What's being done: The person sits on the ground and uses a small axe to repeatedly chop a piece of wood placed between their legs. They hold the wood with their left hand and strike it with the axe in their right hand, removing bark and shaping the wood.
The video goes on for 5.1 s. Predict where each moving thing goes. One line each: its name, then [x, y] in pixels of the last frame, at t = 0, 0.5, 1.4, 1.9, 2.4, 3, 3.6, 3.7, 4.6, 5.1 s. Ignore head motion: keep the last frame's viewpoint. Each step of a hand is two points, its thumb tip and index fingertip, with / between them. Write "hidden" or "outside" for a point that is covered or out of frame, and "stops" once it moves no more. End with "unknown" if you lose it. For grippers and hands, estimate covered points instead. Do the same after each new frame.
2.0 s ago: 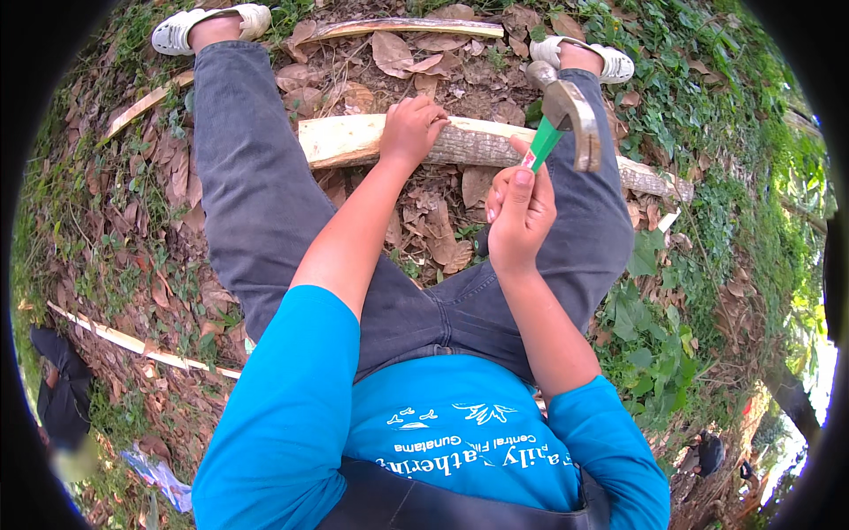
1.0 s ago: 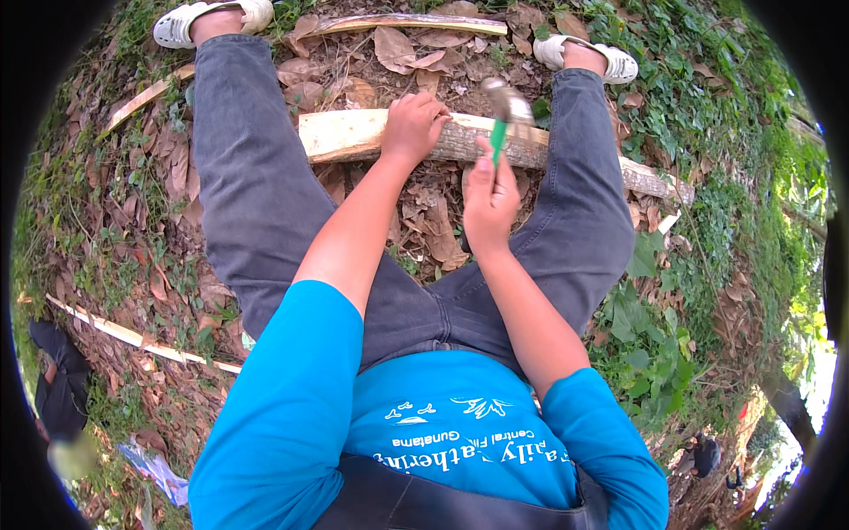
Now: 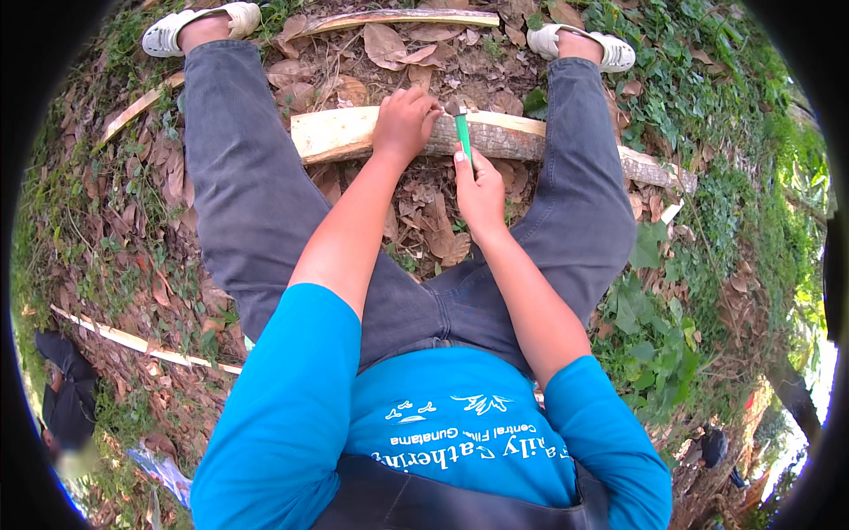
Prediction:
claw hammer with green and black handle: [464, 140] [485, 134] [539, 89] [585, 76] [638, 64] [584, 84] [470, 124] [508, 79] [572, 53] [635, 36]
long wooden slab with bark: [486, 134] [467, 134] [480, 121] stops
left hand: [439, 110]/[434, 106] [437, 116]/[433, 110] [364, 154]/[358, 92] [367, 154]/[360, 94] [367, 154]/[360, 95] [371, 153]/[364, 93] stops
right hand: [464, 153]/[461, 141] [472, 155]/[467, 140] [515, 111]/[526, 78] [551, 92]/[559, 60] [595, 70]/[606, 43] [542, 85]/[551, 62] [533, 72]/[547, 44] [526, 70]/[528, 48] [547, 62]/[556, 38] [589, 38]/[604, 22]

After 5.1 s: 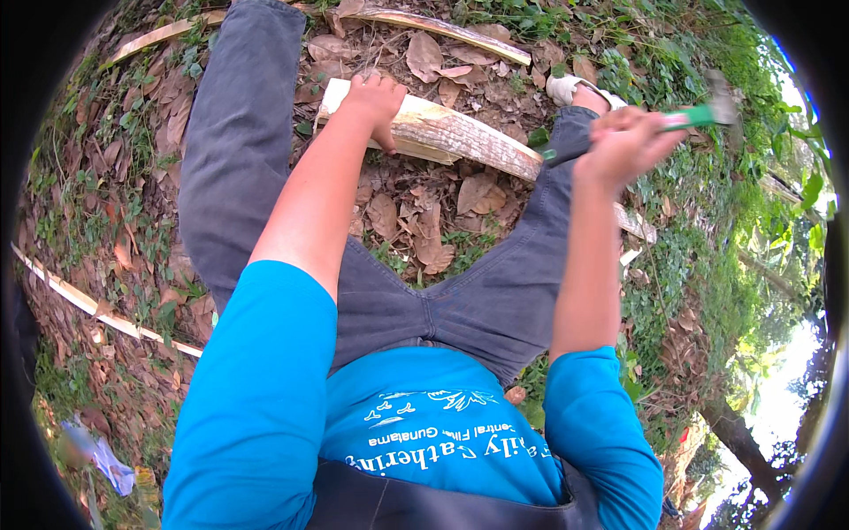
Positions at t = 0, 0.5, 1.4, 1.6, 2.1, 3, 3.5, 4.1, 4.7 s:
claw hammer with green and black handle: [663, 122] [702, 129] [545, 121] [652, 131] [666, 137] [528, 154] [581, 194] [648, 231] [647, 227]
long wooden slab with bark: [499, 150] [493, 149] [492, 155] [493, 155] [492, 156] [491, 155] [503, 141] [496, 126] [482, 117]
left hand: [389, 151]/[401, 92] [385, 151]/[398, 94] [382, 152]/[400, 101] [381, 154]/[397, 102] [380, 153]/[399, 101] [382, 153]/[401, 98] [388, 131]/[406, 84] [370, 118]/[393, 59] [319, 66]/[324, 70]
right hand: [628, 113]/[641, 103] [679, 127]/[690, 110] [542, 131]/[553, 104] [633, 126]/[666, 113] [655, 135]/[682, 119] [521, 159]/[525, 139] [578, 196]/[578, 181] [664, 250]/[653, 207] [661, 242]/[649, 205]

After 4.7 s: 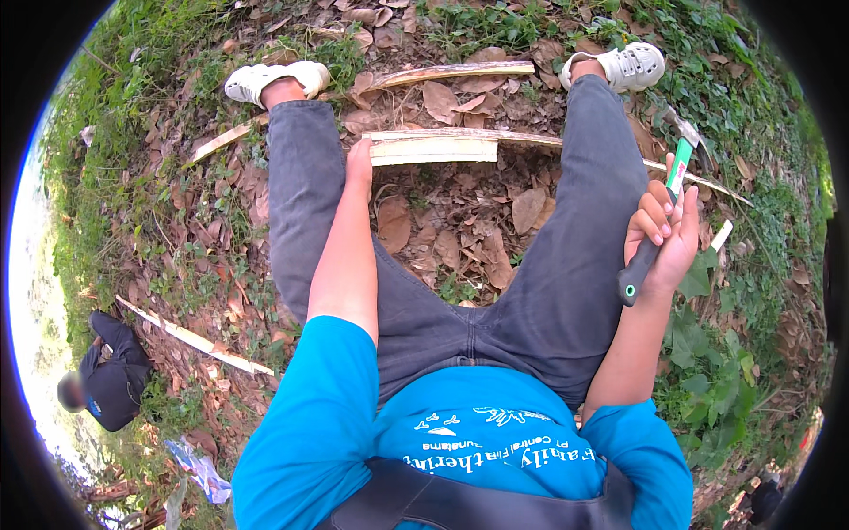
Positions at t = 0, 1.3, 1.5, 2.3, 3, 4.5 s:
claw hammer with green and black handle: [675, 180] [665, 160] [656, 159] [670, 183] [687, 218] [696, 201]
long wooden slab with bark: [520, 138] [528, 148] [541, 148] [534, 172] [545, 170] [535, 147]
left hand: [363, 137]/[372, 139] [403, 173]/[406, 153] [413, 168]/[399, 153] [411, 173]/[372, 154] [476, 230]/[481, 189] [451, 159]/[453, 122]
right hand: [695, 191]/[669, 155] [683, 163]/[655, 137] [674, 165]/[647, 136] [683, 187]/[666, 172] [701, 215]/[688, 205] [711, 213]/[697, 195]

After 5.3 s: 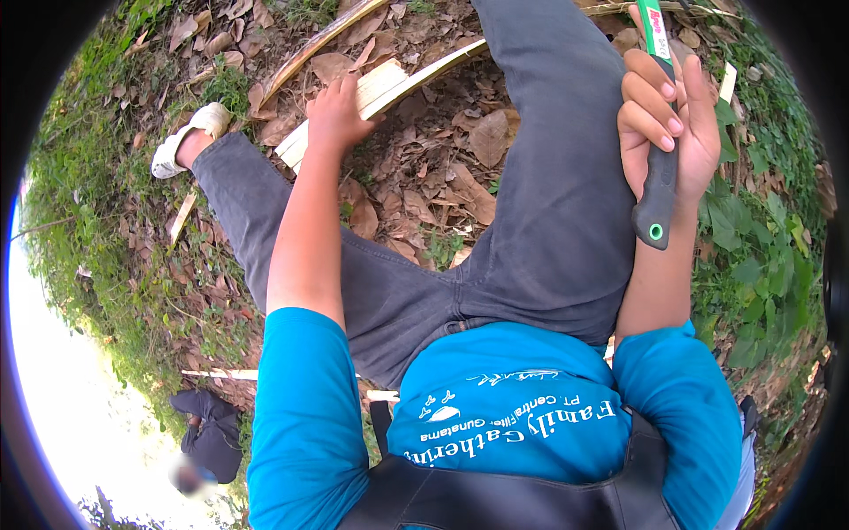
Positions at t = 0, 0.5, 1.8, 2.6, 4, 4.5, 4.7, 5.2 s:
claw hammer with green and black handle: [659, 56] [658, 59] [659, 82] [474, 84] [456, 112] [436, 97] [437, 99] [444, 114]
long wooden slab with bark: [459, 56] [465, 73] [471, 72] [461, 74] [457, 88] [465, 82] stops
left hand: [383, 119]/[360, 75] [367, 114]/[364, 87] [421, 124]/[380, 109] [377, 138]/[316, 119] [373, 163]/[331, 119] [373, 161]/[331, 117] unknown
right hand: [694, 65]/[620, 15] [689, 65]/[619, 12] [675, 76]/[659, 85] [464, 102]/[458, 76] [464, 130]/[450, 104] [428, 106]/[425, 86] [432, 112]/[430, 88] [439, 131]/[437, 107]

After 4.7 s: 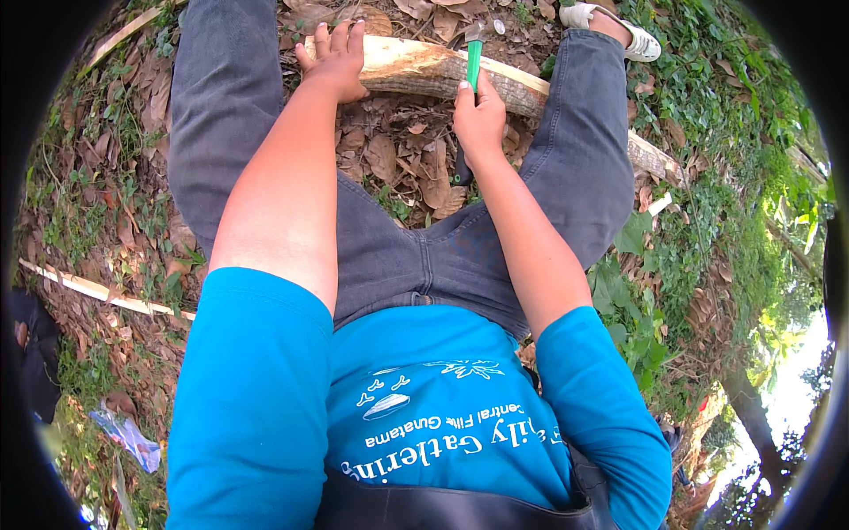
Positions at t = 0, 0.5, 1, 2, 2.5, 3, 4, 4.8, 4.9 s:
claw hammer with green and black handle: [471, 79] [471, 95] [485, 91] [467, 111] [489, 88] [489, 115] [474, 100] [531, 89] [516, 88]
long wooden slab with bark: [497, 84] [500, 84] [508, 87] [503, 92] [511, 92] [513, 100] [507, 86] [495, 80] [496, 80]
right hand: [461, 86]/[470, 67] [459, 104]/[465, 85] [475, 92]/[490, 72] [453, 120]/[460, 99] [478, 95]/[487, 79] [475, 119]/[488, 98] [462, 102]/[464, 100] [519, 86]/[506, 86] [498, 85]/[485, 90]

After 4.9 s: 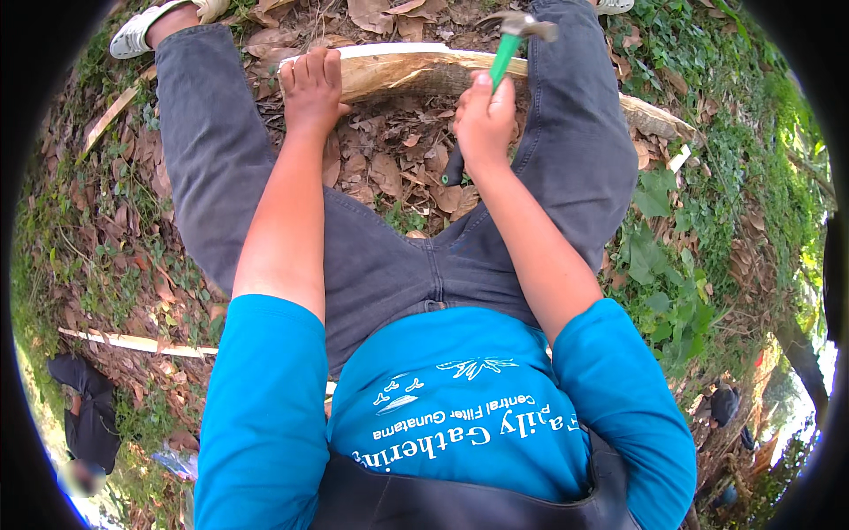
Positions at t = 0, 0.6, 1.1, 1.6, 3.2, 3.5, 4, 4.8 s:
claw hammer with green and black handle: [495, 77] [464, 100] [457, 99] [467, 154] [455, 102] [606, 35] [507, 63] [549, 36]
left hand: [346, 104]/[337, 49] [346, 103]/[338, 52] [345, 105]/[338, 52] [347, 102]/[339, 46] [398, 60]/[347, 30] unknown
right hand: [476, 79]/[465, 86] [451, 103]/[445, 109] [445, 107]/[440, 113] [451, 158]/[449, 165] [450, 106]/[451, 90] [611, 34]/outside [520, 60]/[500, 44] [537, 34]/[497, 30]

